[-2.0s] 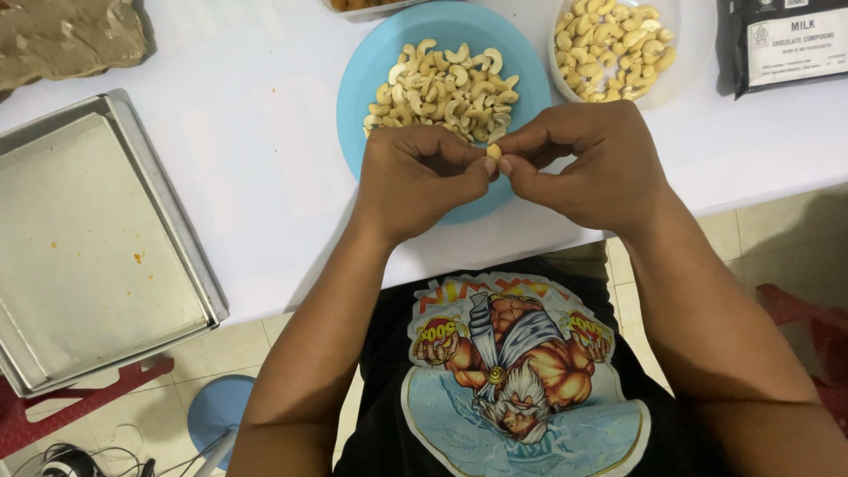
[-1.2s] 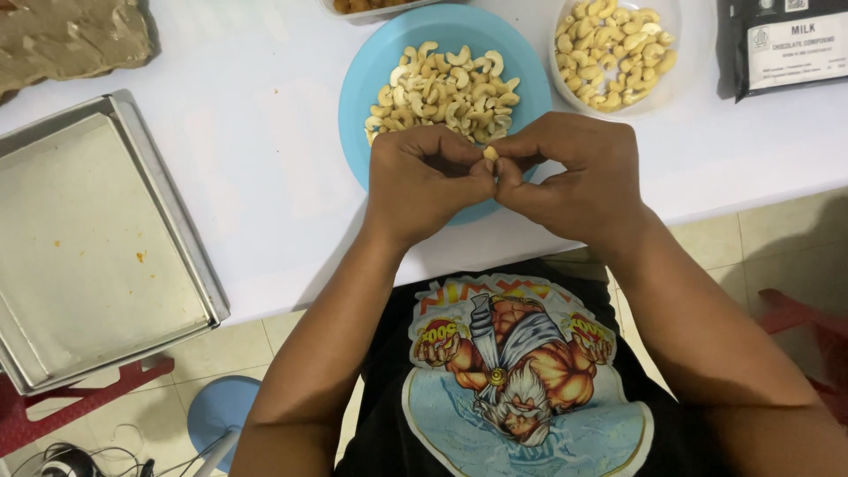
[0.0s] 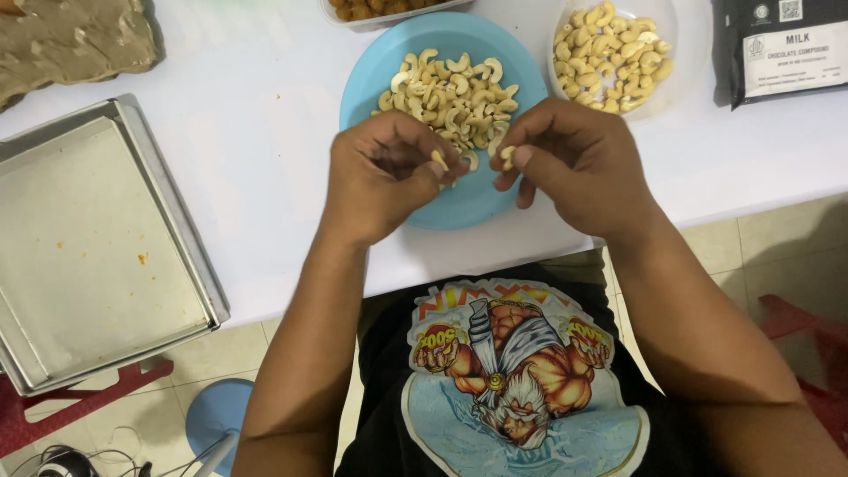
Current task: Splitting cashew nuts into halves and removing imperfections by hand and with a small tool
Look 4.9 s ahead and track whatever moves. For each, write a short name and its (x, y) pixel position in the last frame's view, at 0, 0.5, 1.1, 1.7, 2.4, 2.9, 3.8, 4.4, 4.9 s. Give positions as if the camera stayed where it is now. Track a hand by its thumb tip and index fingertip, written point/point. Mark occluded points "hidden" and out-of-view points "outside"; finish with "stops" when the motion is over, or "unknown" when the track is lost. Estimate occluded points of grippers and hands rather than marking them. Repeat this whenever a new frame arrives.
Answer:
whole cashew nut: (507, 156) (519, 128) (476, 144) hidden hidden hidden hidden hidden hidden
heap of split cashews: (448, 101) (448, 101) (448, 101) (448, 101) (448, 101) (448, 101) (452, 123) (464, 110) (470, 132)
left hand: (449, 167)/(448, 156) (432, 133)/(418, 141) (468, 155)/(467, 156) (475, 154)/(466, 154) (473, 159)/(465, 161) (426, 80)/(425, 71) (438, 143)/(453, 87) (451, 115)/(469, 52) (470, 181)/(482, 94)
right hand: (514, 152)/(506, 148) (530, 130)/(522, 121) (485, 146)/(485, 138) (476, 151)/(479, 158) (476, 156)/(481, 165) (583, 96)/(571, 106) (484, 124)/(454, 68) (503, 91)/(482, 45) (503, 137)/(475, 97)

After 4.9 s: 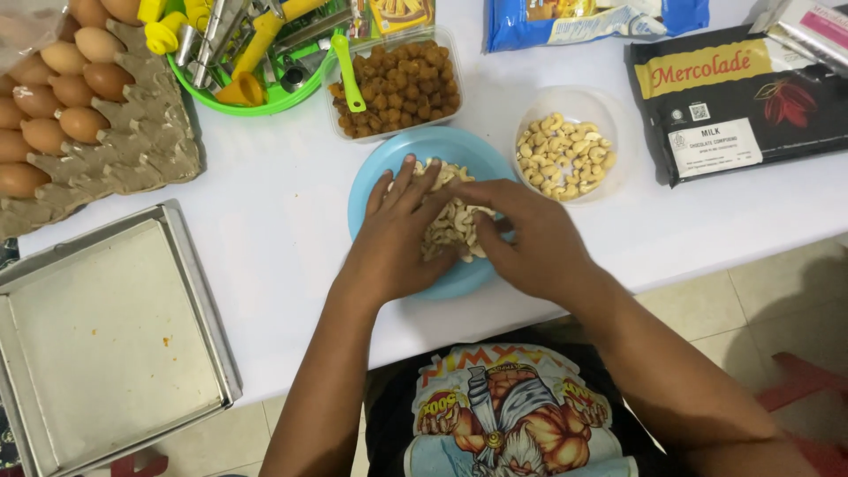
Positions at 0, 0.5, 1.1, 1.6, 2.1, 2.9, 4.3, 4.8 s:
whole cashew nut: hidden hidden (540, 136) (464, 204) (463, 222) (468, 235) (463, 241) (464, 228)
heap of split cashews: (450, 215) (428, 199) stops
left hand: (456, 254)/(459, 184) (474, 230)/(456, 190) (482, 237)/(464, 191) (467, 213)/(460, 197) (463, 228)/(460, 218) (471, 240)/(459, 234) (465, 247)/(460, 236) (470, 233)/(465, 223)
right hand: (477, 218)/(451, 189) (556, 129)/(570, 129) (542, 144)/(555, 142) (467, 214)/(475, 207) (476, 225)/(471, 219) (473, 238)/(468, 230) (469, 243)/(461, 241) (470, 228)/(463, 229)

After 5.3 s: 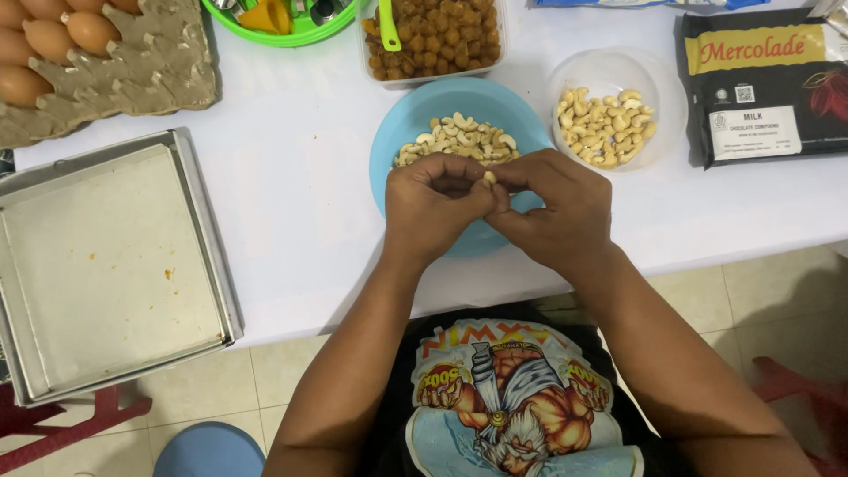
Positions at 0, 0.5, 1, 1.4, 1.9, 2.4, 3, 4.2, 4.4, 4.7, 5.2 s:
whole cashew nut: (489, 176) (490, 179) (493, 184) (502, 184) (502, 189) (497, 176) (491, 168) (481, 178) (481, 180) (485, 181) (508, 171)
left hand: (491, 185)/(487, 173) (483, 188)/(483, 181) (489, 192)/(486, 178) (499, 191)/(493, 183) (497, 197)/(491, 189) (491, 183)/(490, 177) (487, 181)/(486, 175) (483, 191)/(475, 184) (481, 190)/(475, 183) (480, 190)/(477, 182) (453, 186)/(458, 179)
right hand: (496, 180)/(492, 174) (495, 182)/(493, 174) (501, 187)/(498, 175) (510, 183)/(508, 178) (507, 192)/(508, 182) (499, 186)/(498, 172) (501, 177)/(503, 169) (490, 189)/(495, 185) (493, 189)/(495, 184) (491, 186)/(493, 183) (518, 178)/(512, 175)

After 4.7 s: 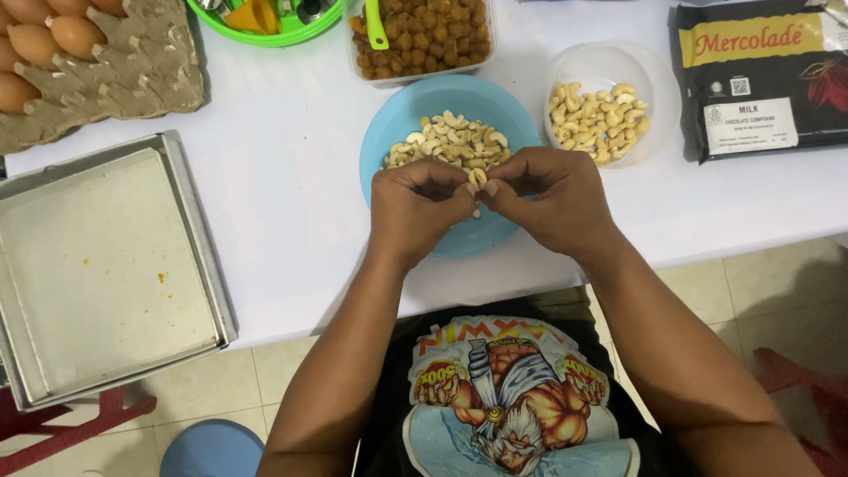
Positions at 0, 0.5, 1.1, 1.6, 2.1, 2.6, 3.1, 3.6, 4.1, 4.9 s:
whole cashew nut: (477, 179) (500, 168) hidden hidden hidden hidden hidden hidden hidden hidden
whole cashew nut: hidden hidden hidden hidden hidden (509, 166) (463, 175) (468, 177) (470, 186) (473, 196)
left hand: (472, 188)/(469, 180) (444, 184)/(450, 177) (378, 165)/(390, 156) (377, 173)/(388, 164) (378, 169)/(392, 165) (466, 182)/(470, 160) (458, 181)/(453, 166) (465, 184)/(461, 173) (467, 194)/(465, 184) (472, 206)/(465, 201)
right hand: (483, 184)/(484, 181) (509, 176)/(504, 173) (599, 127)/(593, 106) (595, 114)/(594, 85) (613, 122)/(606, 105) (520, 171)/(506, 163) (473, 173)/(464, 173) (477, 179)/(474, 173) (480, 188)/(476, 184) (471, 207)/(482, 201)

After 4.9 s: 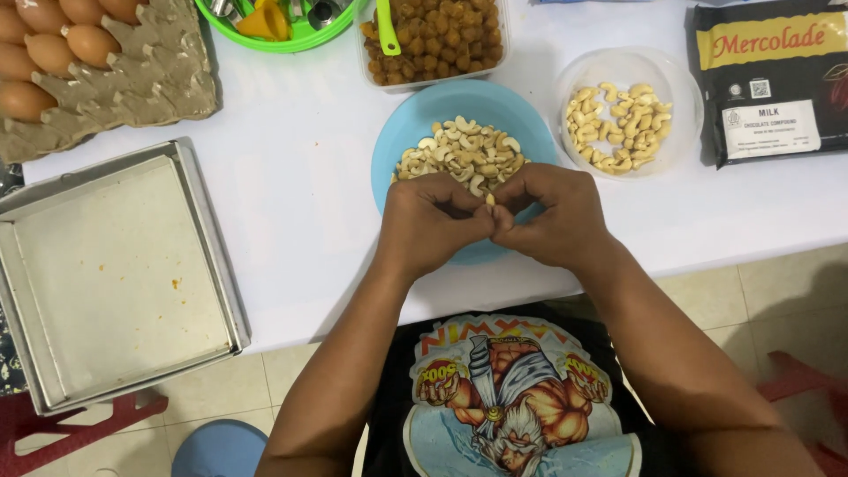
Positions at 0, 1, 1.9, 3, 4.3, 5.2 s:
whole cashew nut: (490, 200) (491, 194) hidden (459, 192) hidden hidden
left hand: (489, 210)/(482, 205) (484, 205)/(479, 200) (460, 187)/(462, 180) (467, 204)/(458, 179) (394, 197)/(396, 219) (416, 192)/(400, 208)
right hand: (488, 211)/(499, 205) (495, 199)/(497, 194) (619, 178)/(610, 204) (724, 149)/(732, 131) (759, 124)/(750, 115) (743, 130)/(748, 116)

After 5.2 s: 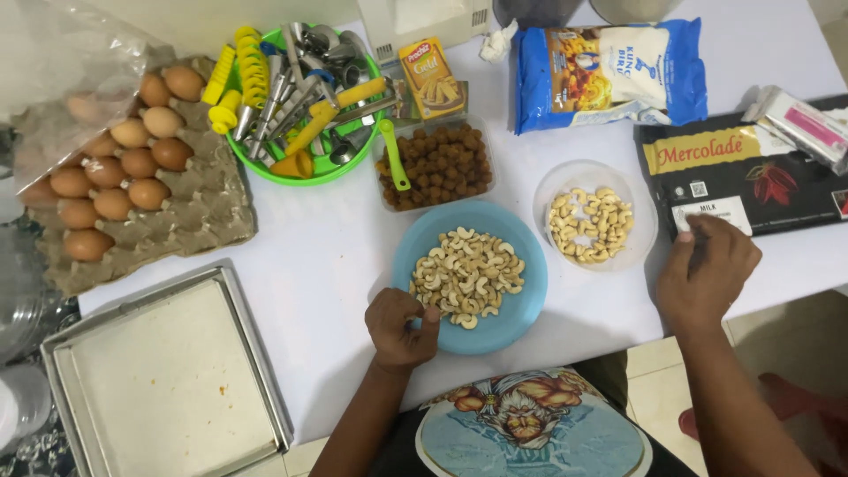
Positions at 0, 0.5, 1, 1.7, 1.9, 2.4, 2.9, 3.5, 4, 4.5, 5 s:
whole cashew nut: hidden hidden hidden hidden (487, 291) (498, 309) (490, 300) (490, 267) (490, 261) (456, 261) (492, 276)
metal piping nozzle: (342, 150) (342, 150) (342, 150) (342, 150) (342, 150) (353, 153) (368, 157) (481, 247) (489, 242) (492, 288) (541, 297)
left hand: (435, 308)/(421, 319) (409, 309)/(425, 313) (445, 290)/(431, 294) (471, 302)/(467, 268) (430, 257)/(429, 247) (343, 153)/(340, 150) (355, 182)/(347, 177) (466, 253)/(467, 232) (484, 268)/(479, 251) (448, 260)/(459, 251) (479, 279)/(494, 262)
right hand: (688, 233)/(691, 219) (687, 236)/(691, 222) (694, 246)/(703, 235) (484, 301)/(474, 286) (494, 301)/(488, 289) (502, 307)/(494, 295) (492, 300)/(489, 287) (497, 269)/(487, 252) (494, 264)/(495, 244) (497, 279)/(503, 276) (543, 270)/(516, 268)

